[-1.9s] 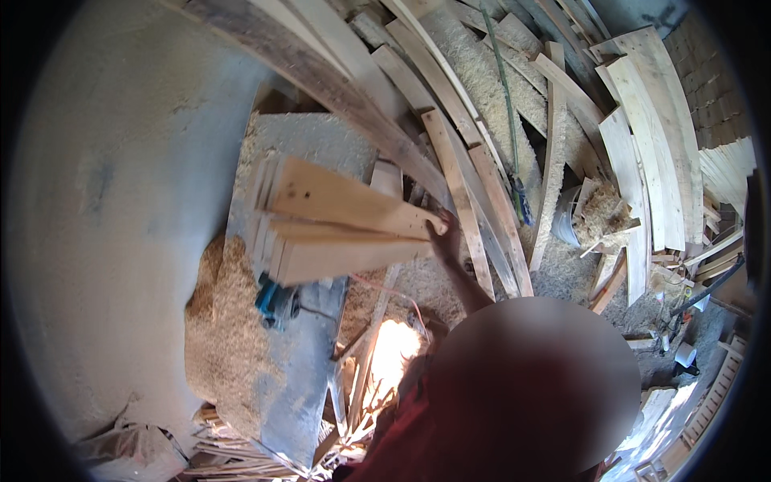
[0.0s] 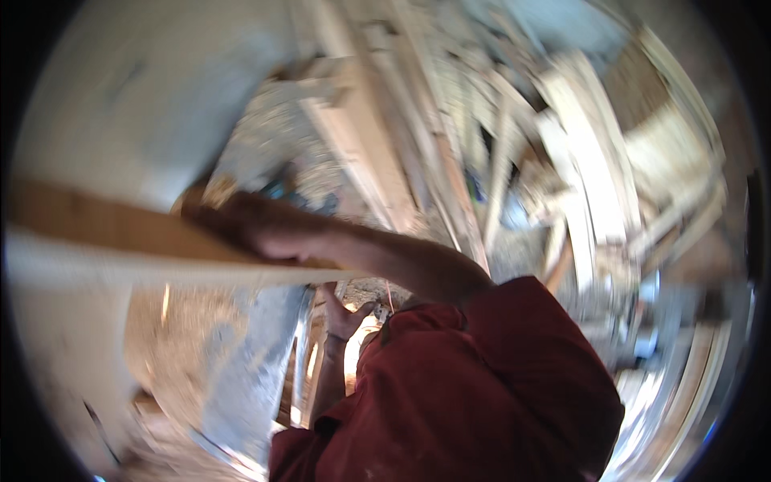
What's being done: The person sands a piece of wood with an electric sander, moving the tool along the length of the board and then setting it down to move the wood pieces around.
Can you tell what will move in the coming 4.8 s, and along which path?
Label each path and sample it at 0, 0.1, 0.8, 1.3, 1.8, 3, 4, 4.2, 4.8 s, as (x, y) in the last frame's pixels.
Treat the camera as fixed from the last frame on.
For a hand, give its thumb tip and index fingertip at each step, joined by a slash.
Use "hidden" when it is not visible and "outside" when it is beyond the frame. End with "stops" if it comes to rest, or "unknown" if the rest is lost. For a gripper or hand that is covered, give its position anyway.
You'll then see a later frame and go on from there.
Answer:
long wooden plank: (193, 243) (320, 171) (267, 320) (273, 333) (270, 346) (259, 343) (272, 328) (273, 325) (278, 328)
teal corded electric planer/sander: (282, 189) (282, 189) (282, 189) (282, 189) (282, 189) (282, 189) (269, 215) (275, 210) (315, 228)
left hand: (372, 300)/(335, 272) (357, 306)/(315, 288) (265, 347)/(245, 348) (283, 320)/(289, 326) (278, 345)/(283, 337) (293, 303)/(297, 320) (290, 303)/(277, 325) (289, 304)/(275, 325) (294, 292)/(277, 322)
right hand: (204, 195)/(250, 247) (214, 128)/(223, 174) (353, 168)/(346, 168) (336, 261)/(344, 280) (316, 256)/(326, 266) (336, 265)/(308, 259) (271, 216)/(256, 200) (272, 206)/(273, 197) (304, 227)/(313, 222)

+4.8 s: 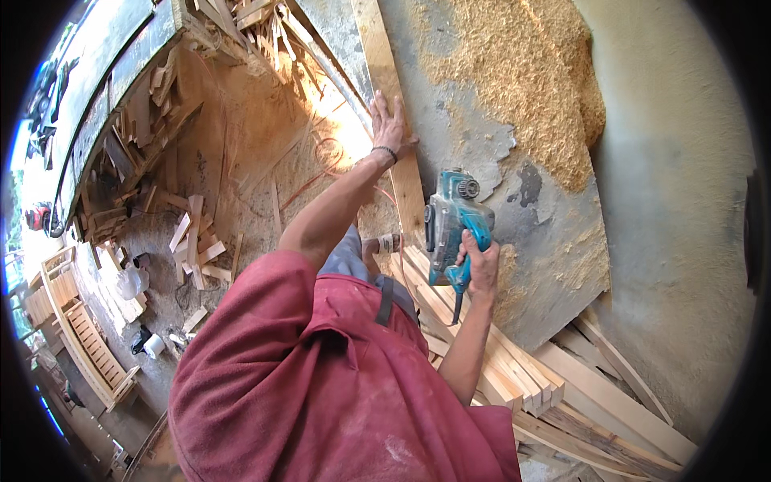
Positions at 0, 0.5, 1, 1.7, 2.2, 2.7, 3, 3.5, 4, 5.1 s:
long wooden plank: (388, 94) (388, 92) (388, 92) (386, 92) (384, 83) (383, 68) (382, 59) (379, 42) stops
teal corded electric planer/sander: (458, 231) (432, 254) (427, 249) (424, 234) (424, 216) (416, 178) (412, 162) (407, 134) (403, 120) (396, 76)
left hand: (415, 139)/(396, 98) (393, 93)/(382, 62) unknown
right hand: (468, 232)/(464, 241) (433, 278)/(432, 290) (430, 276)/(433, 283) (428, 261)/(430, 269) (425, 241)/(429, 249) (417, 195)/(420, 208) (411, 172)/(414, 189) (405, 138)/(407, 154) (401, 122)/(402, 137) (394, 68)/(394, 85)

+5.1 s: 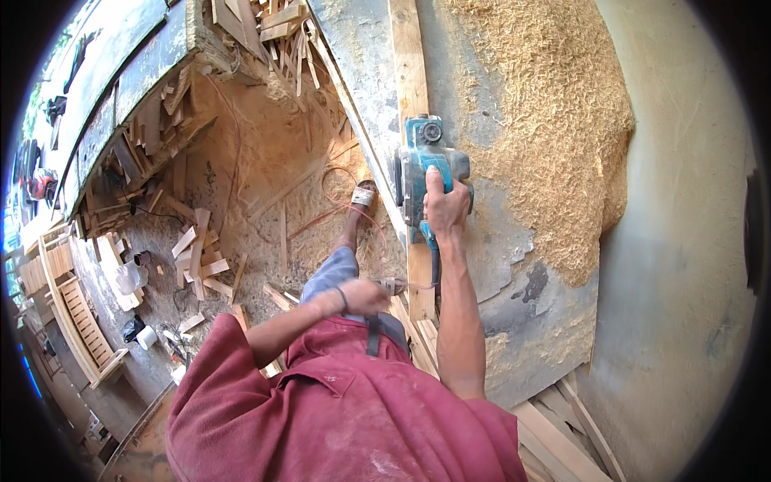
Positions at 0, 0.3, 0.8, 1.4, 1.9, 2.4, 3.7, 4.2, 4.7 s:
long wooden plank: (412, 92) (413, 93) (412, 99) (413, 85) (411, 65) (413, 61) (417, 75) (417, 89) (421, 115)
teal corded electric planer/sander: (430, 171) (428, 131) (424, 75) (416, 4) outside outside outside outside (419, 41)
left hand: (380, 306)/(379, 301) (442, 300)/(449, 287) (446, 253)/(457, 229) (445, 239)/(465, 208) (445, 238)/(468, 215) (447, 240)/(468, 220) (447, 234)/(463, 211) (447, 230)/(463, 213) (438, 296)/(456, 282)
right hand: (431, 170)/(426, 180) (430, 124)/(425, 140) (424, 55)/(423, 79) outside/(414, 3) outside outside outside outside (414, 16)/(423, 38)

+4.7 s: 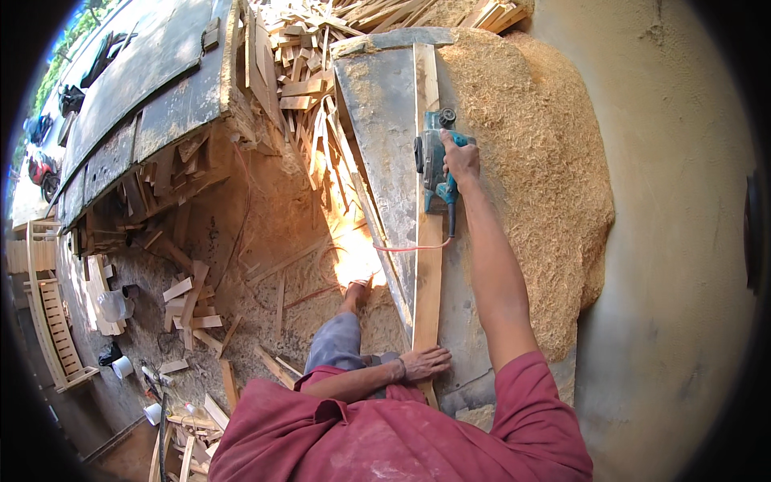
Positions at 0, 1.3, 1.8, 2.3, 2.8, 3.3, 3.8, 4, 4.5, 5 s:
long wooden plank: (430, 217) (427, 274) (427, 273) (427, 260) (428, 256) (430, 248) (428, 228) stops
teal corded electric planer/sander: (441, 157) (430, 413) (416, 412) (418, 403) (419, 389) (423, 360) (423, 332) (425, 325) (424, 302) (425, 280)
left hand: (434, 374)/(449, 362) (418, 286)/(425, 259) (424, 283)/(428, 248) (423, 276)/(428, 250) (424, 269)/(429, 252) (434, 266)/(431, 253) (449, 255)/(444, 244) (438, 243)/(443, 233) (392, 390)/(400, 379) (379, 362)/(369, 361)
right hand: (440, 132)/(444, 154) (440, 426)/(430, 429) (413, 431)/(411, 434) (415, 421)/(415, 424) (418, 404)/(417, 408) (422, 372)/(420, 380) (424, 339)/(421, 348) (423, 331)/(423, 334) (425, 306)/(422, 309) (425, 277)/(422, 284)

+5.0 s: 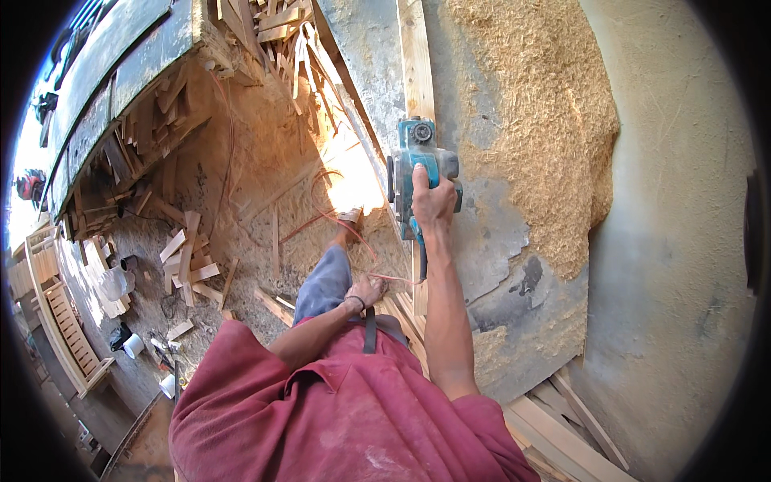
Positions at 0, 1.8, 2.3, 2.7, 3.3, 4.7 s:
long wooden plank: (419, 102) (417, 78) (419, 64) (422, 60) (423, 56) (423, 130)
teal corded electric planer/sander: (422, 172) outside outside outside outside (462, 323)
left hand: (379, 284)/(370, 284) (456, 234)/(469, 218) (456, 240)/(467, 227) (457, 241)/(467, 227) (457, 243)/(470, 227) (413, 243)/(400, 223)
right hand: (421, 167)/(419, 180) outside outside outside outside (491, 316)/(481, 320)

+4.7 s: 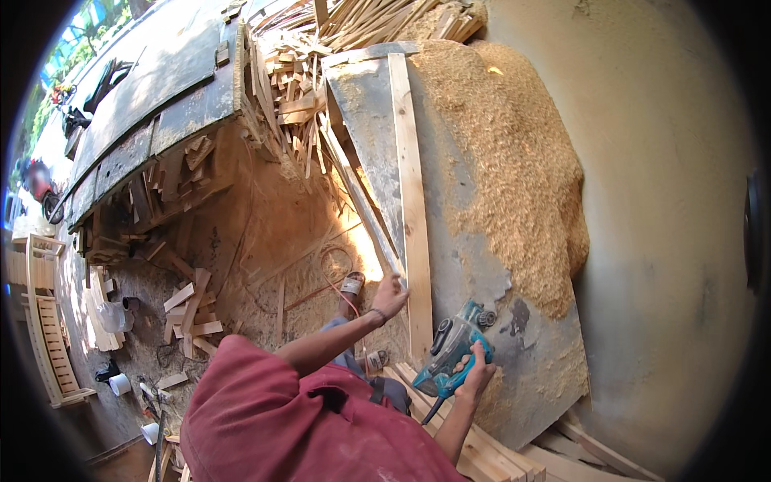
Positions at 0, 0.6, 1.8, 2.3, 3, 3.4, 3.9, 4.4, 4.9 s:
long wooden plank: (413, 199) (411, 211) (405, 232) (398, 201) (405, 230) (406, 231) (408, 227) (406, 217) (406, 207)
teal corded electric planer/sander: (455, 349) (452, 389) (448, 392) (447, 384) (423, 375) (417, 369) (419, 355) (420, 332) (421, 296)
left hand: (408, 293)/(397, 279) (432, 313)/(401, 281) (394, 316)/(398, 330) (398, 273)/(390, 282) (412, 240)/(406, 209) (412, 242)/(407, 210) (407, 237)/(410, 211) (397, 228)/(409, 214) (391, 215)/(410, 199)
right hand: (481, 339)/(473, 346) (469, 383)/(462, 390) (464, 387)/(457, 392) (459, 381)/(453, 388) (421, 391)/(423, 397) (414, 388)/(417, 393) (417, 372)/(419, 381) (419, 344)/(420, 356) (419, 300)/(421, 310)

